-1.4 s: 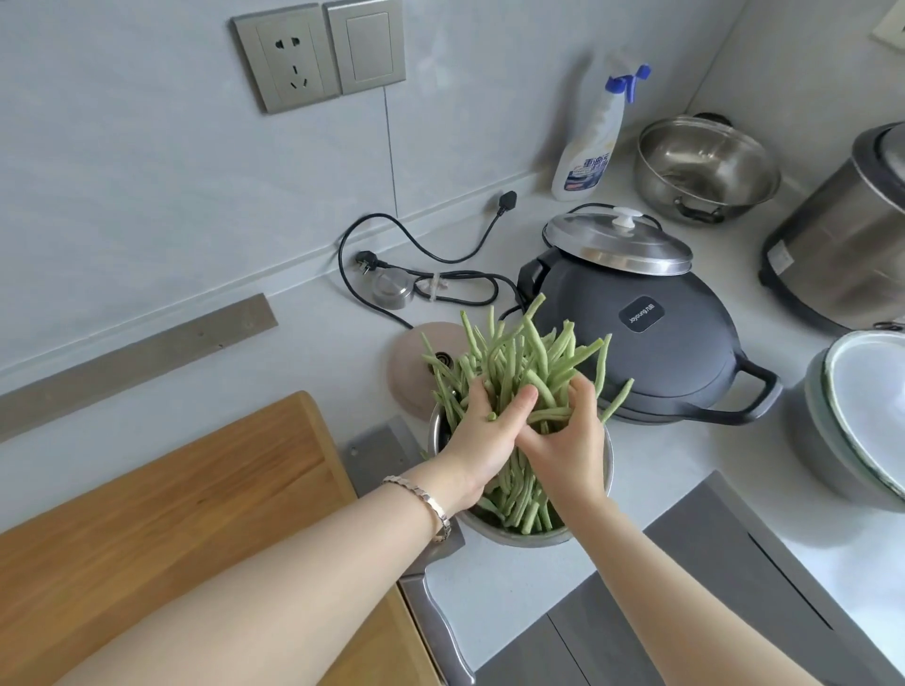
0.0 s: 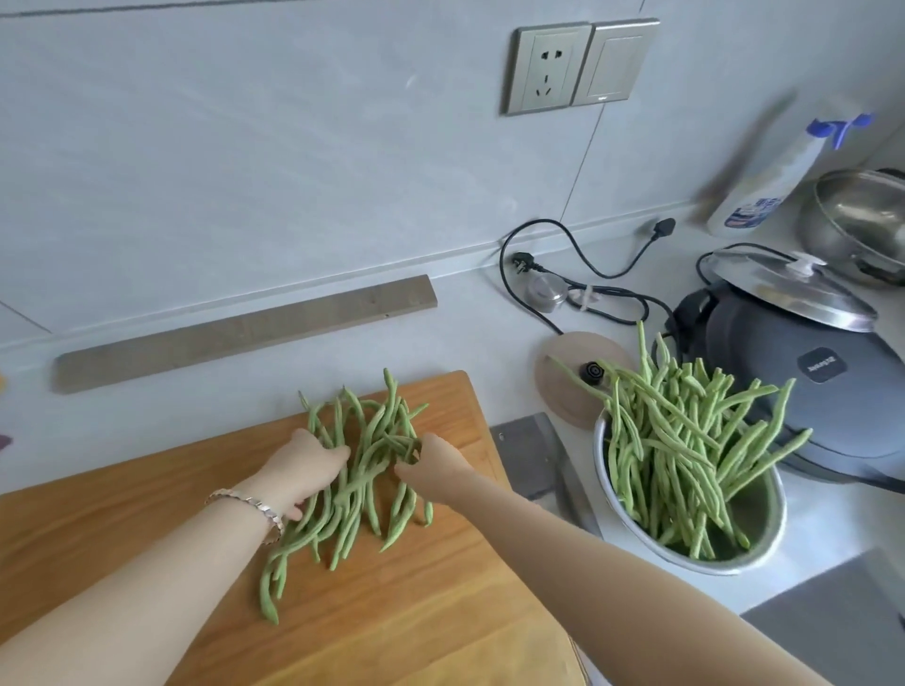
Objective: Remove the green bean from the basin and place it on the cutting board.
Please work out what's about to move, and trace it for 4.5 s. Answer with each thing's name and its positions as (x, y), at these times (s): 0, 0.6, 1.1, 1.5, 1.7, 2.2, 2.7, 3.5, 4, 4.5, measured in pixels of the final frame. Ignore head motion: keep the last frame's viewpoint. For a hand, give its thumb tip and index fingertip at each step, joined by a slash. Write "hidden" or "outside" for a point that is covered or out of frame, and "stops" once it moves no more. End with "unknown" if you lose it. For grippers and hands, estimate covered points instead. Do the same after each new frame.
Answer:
handful of green beans: (351, 474) (373, 463) (373, 463) (373, 463) (373, 463) (373, 463) (373, 463) hidden hidden hidden
large bunch of green beans: (682, 446) (682, 446) (679, 439) (673, 440) (672, 435) (688, 412) (574, 365) (333, 478) (324, 493) (325, 490)
left hand: (343, 445)/(304, 443) (658, 443)/(656, 446) (700, 416)/(624, 386) (684, 410)/(631, 392) (680, 423)/(626, 383) (683, 402)/(632, 360) (543, 347)/(515, 328) (274, 478)/(277, 435) (243, 510)/(233, 482) (392, 443)/(379, 465)
right hand: (400, 462)/(416, 449) (706, 445)/(748, 460) (668, 466)/(719, 447) (669, 467)/(703, 439) (677, 471)/(701, 436) (703, 455)/(738, 406) (580, 419)/(626, 354) (293, 507)/(398, 457) (323, 517)/(406, 472) (436, 489)/(447, 458)

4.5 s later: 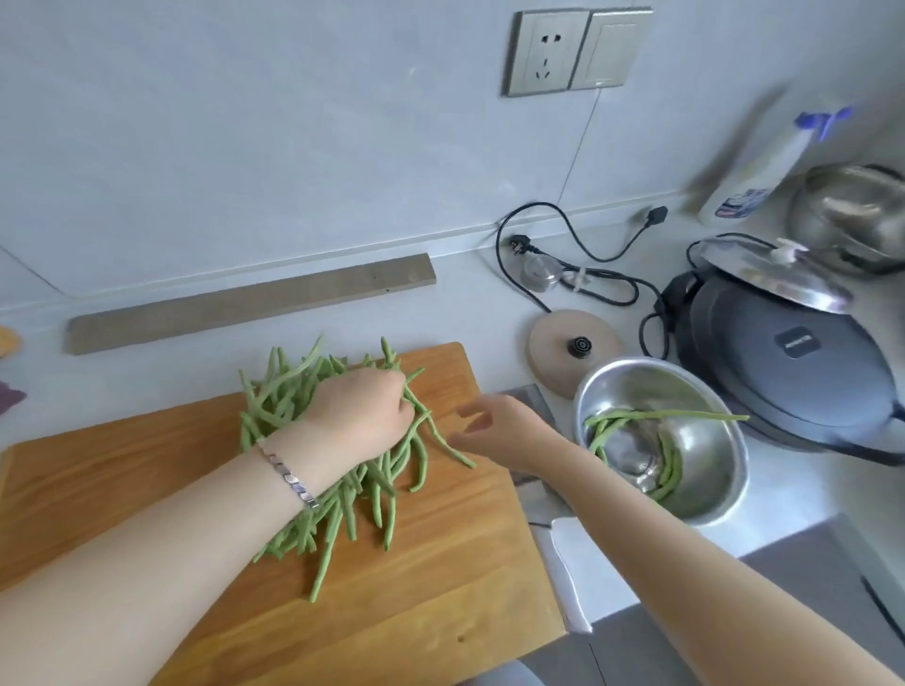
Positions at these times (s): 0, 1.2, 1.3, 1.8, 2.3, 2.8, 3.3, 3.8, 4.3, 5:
steel cleaver: (543, 498) (543, 498) (543, 498) (543, 498) (543, 498) (543, 498) (543, 498) (543, 498) (543, 498) (515, 431)
steel basin: (660, 441) (674, 447) (673, 448) (682, 447) stops
few green beans: (651, 446) (674, 441) (680, 434) (690, 459) (522, 422) (290, 465) (400, 551) (393, 541) stops
left hand: (406, 389)/(393, 408) (600, 443)/(603, 450) (601, 442)/(602, 448) (612, 445)/(615, 457) (531, 371)/(531, 384) (288, 457)/(288, 447) (395, 541)/(431, 485) (404, 534)/(413, 497) (392, 576)/(395, 568) (411, 541)/(421, 518)
right hand: (444, 433)/(455, 411) (632, 443)/(632, 450) (668, 441)/(675, 431) (679, 464)/(683, 462) (489, 398)/(486, 383) (409, 464)/(417, 447) (552, 535)/(563, 525) (566, 569)/(580, 558) (556, 549)/(581, 548) (539, 510)/(551, 516)

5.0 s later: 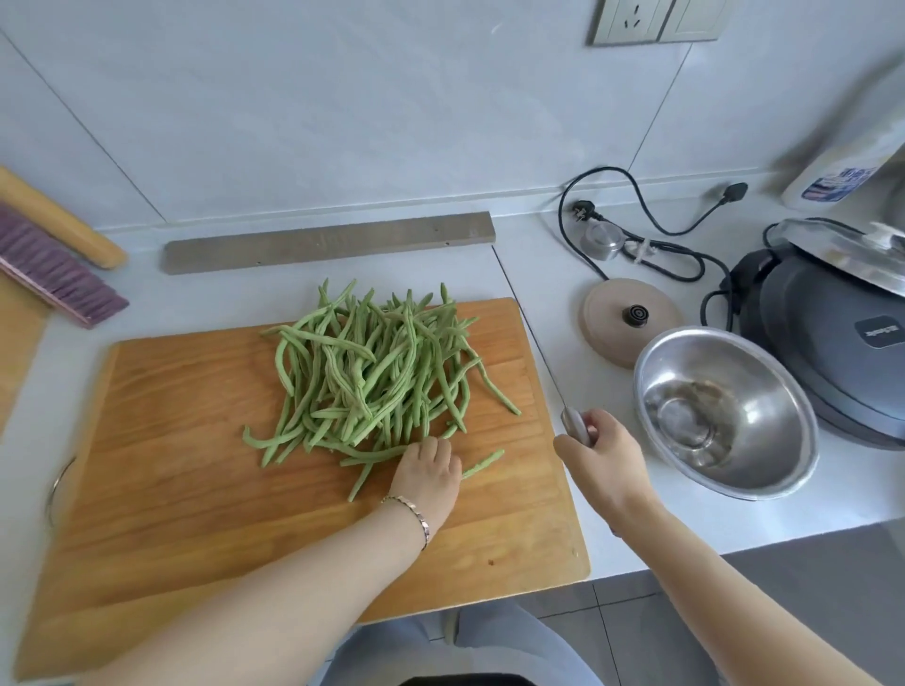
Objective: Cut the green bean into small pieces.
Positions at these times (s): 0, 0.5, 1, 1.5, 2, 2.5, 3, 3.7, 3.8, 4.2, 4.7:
steel cleaver: (549, 368) (342, 358) (230, 427) (234, 412) (231, 445) (193, 445) (193, 428) (161, 471) (167, 473) (158, 447) (130, 481)
few green beans: (424, 460) (268, 463) (183, 481) (155, 461) (183, 468) (202, 460) (196, 463) (185, 483) (187, 484) (186, 477) (178, 475)
left hand: (438, 468)/(448, 451) (266, 486)/(265, 485) (185, 538)/(172, 488) (145, 474)/(148, 457) (191, 476)/(182, 452) (210, 460)/(206, 446) (212, 462)/(200, 460) (190, 495)/(178, 475) (191, 493)/(181, 476) (185, 487)/(181, 474) (145, 524)/(140, 506)
right hand: (565, 442)/(577, 445) (392, 445)/(412, 438) (240, 485)/(246, 492) (230, 466)/(235, 475) (238, 499)/(247, 513) (204, 462)/(228, 511) (203, 451)/(216, 500) (175, 485)/(199, 534) (175, 488)/(203, 536) (173, 469)/(189, 517) (139, 500)/(177, 541)

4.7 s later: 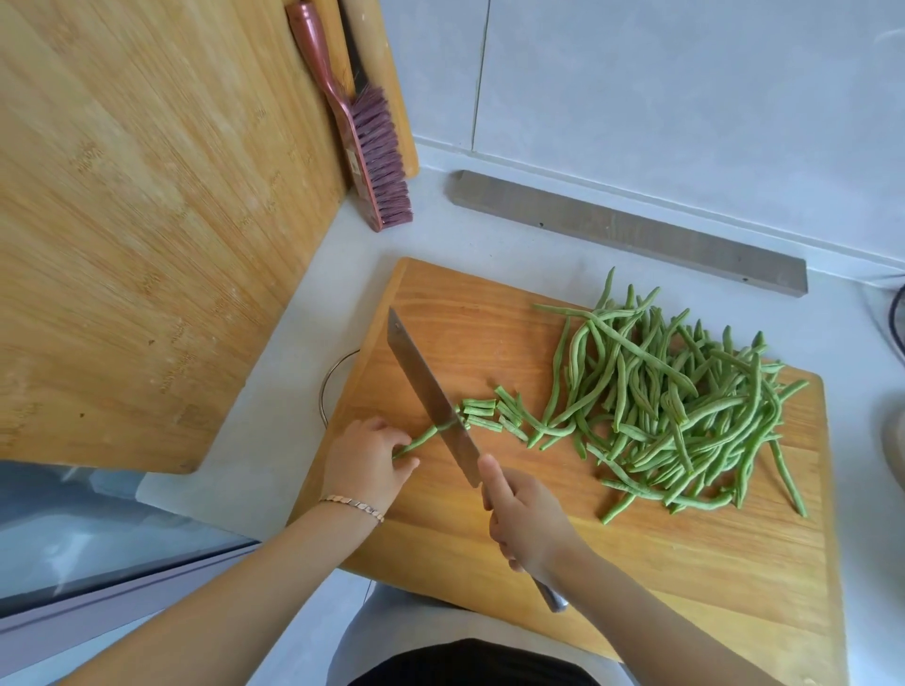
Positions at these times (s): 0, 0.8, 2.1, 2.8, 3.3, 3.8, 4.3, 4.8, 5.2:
steel cleaver: (447, 419) (441, 408) (591, 323) (670, 277) (733, 311) (750, 325) (762, 338) (769, 350) (679, 361)
few green beans: (460, 421) (461, 418) (474, 382) (463, 313) stops
small bundle of green beans: hidden hidden hidden hidden (573, 382) (591, 384) (580, 378) (595, 366) (491, 384)
left hand: (416, 451)/(409, 429) (395, 457)/(385, 423) (498, 446)/(500, 411) (569, 324)/(543, 311) (580, 372)/(568, 361) (617, 366)/(599, 367) (619, 366)/(587, 378) (611, 368)/(593, 364) (488, 395)/(462, 387)
right hand: (476, 451)/(491, 505) (476, 441)/(486, 498) (624, 360)/(612, 415) (707, 330)/(667, 379) (770, 363)/(722, 414) (785, 379)/(739, 434) (796, 390)/(747, 437) (794, 396)/(772, 457) (715, 409)/(696, 470)

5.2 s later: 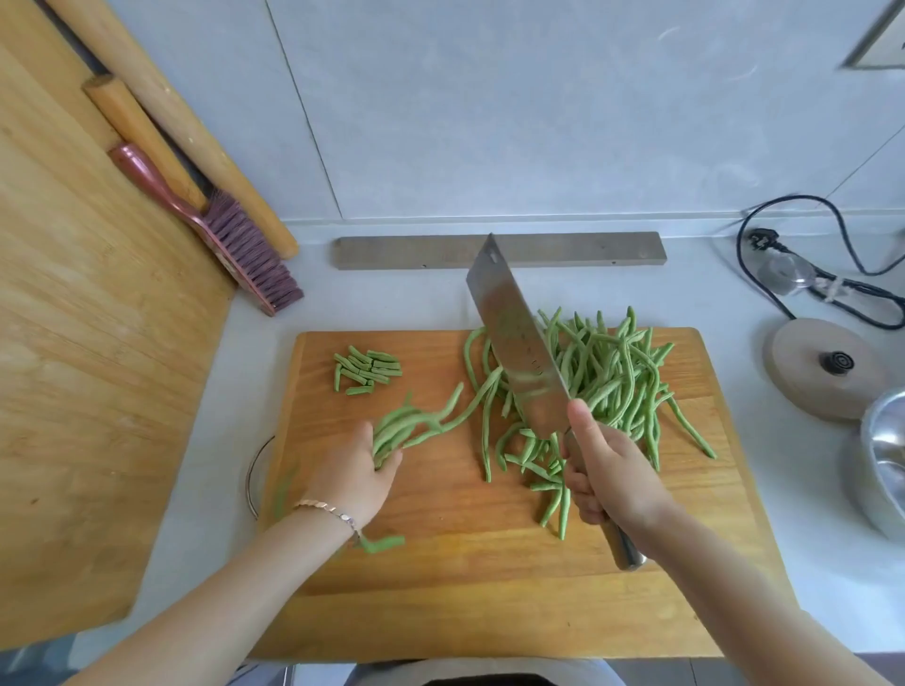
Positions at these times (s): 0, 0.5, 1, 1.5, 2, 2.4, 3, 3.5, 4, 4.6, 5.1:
steel cleaver: (529, 365) (472, 431) (503, 425) (495, 420) (508, 414) (510, 425) (507, 437) (500, 437) (498, 428) (487, 438) (447, 446)
small bundle of green beans: (396, 431) (348, 469) (374, 488) (361, 500) (379, 489) (385, 491) (376, 471) (372, 459) (408, 484) (401, 480) (416, 467)
left hand: (394, 444)/(371, 443) (351, 481)/(336, 467) (380, 465)/(373, 462) (362, 487)/(357, 483) (410, 449)/(395, 425) (438, 514)/(437, 453) (388, 458)/(377, 446) (387, 442)/(367, 452) (424, 479)/(413, 460) (394, 501)/(386, 465) (385, 490)/(388, 457)
right hand: (566, 399)/(572, 456) (498, 446)/(505, 501) (525, 441)/(525, 498) (521, 435)/(525, 493) (536, 431)/(543, 489) (539, 445)/(544, 503) (535, 456)/(546, 513) (529, 457)/(538, 516) (527, 448)/(538, 505) (518, 459)/(524, 519) (476, 467)/(489, 526)

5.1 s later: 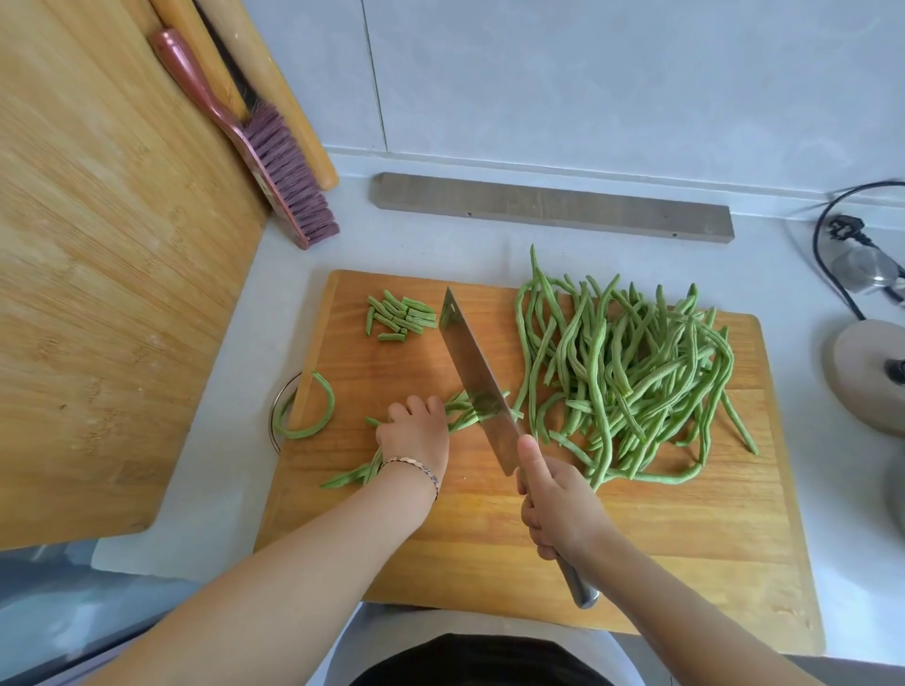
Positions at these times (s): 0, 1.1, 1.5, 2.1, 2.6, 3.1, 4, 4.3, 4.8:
steel cleaver: (489, 405) (460, 407) (433, 414) (478, 372) (436, 424) (426, 405) (398, 436) (404, 422) (369, 425)
small bundle of green beans: (445, 421) (437, 426) (445, 422) (453, 409) (448, 414) (446, 410) (422, 419) stops
left hand: (412, 440)/(417, 407) (402, 469)/(380, 436) (410, 470)/(389, 451) (440, 456)/(416, 430) (417, 429)/(397, 400) (415, 430)/(394, 412) (380, 447)/(371, 435) (371, 449)/(363, 439) (365, 442)/(364, 438)
right hand: (519, 429)/(524, 491) (498, 435)/(509, 495) (464, 446)/(489, 498) (514, 405)/(525, 463) (466, 446)/(488, 500) (453, 434)/(467, 483) (429, 458)/(443, 516) (434, 445)/(446, 503) (391, 456)/(408, 510)

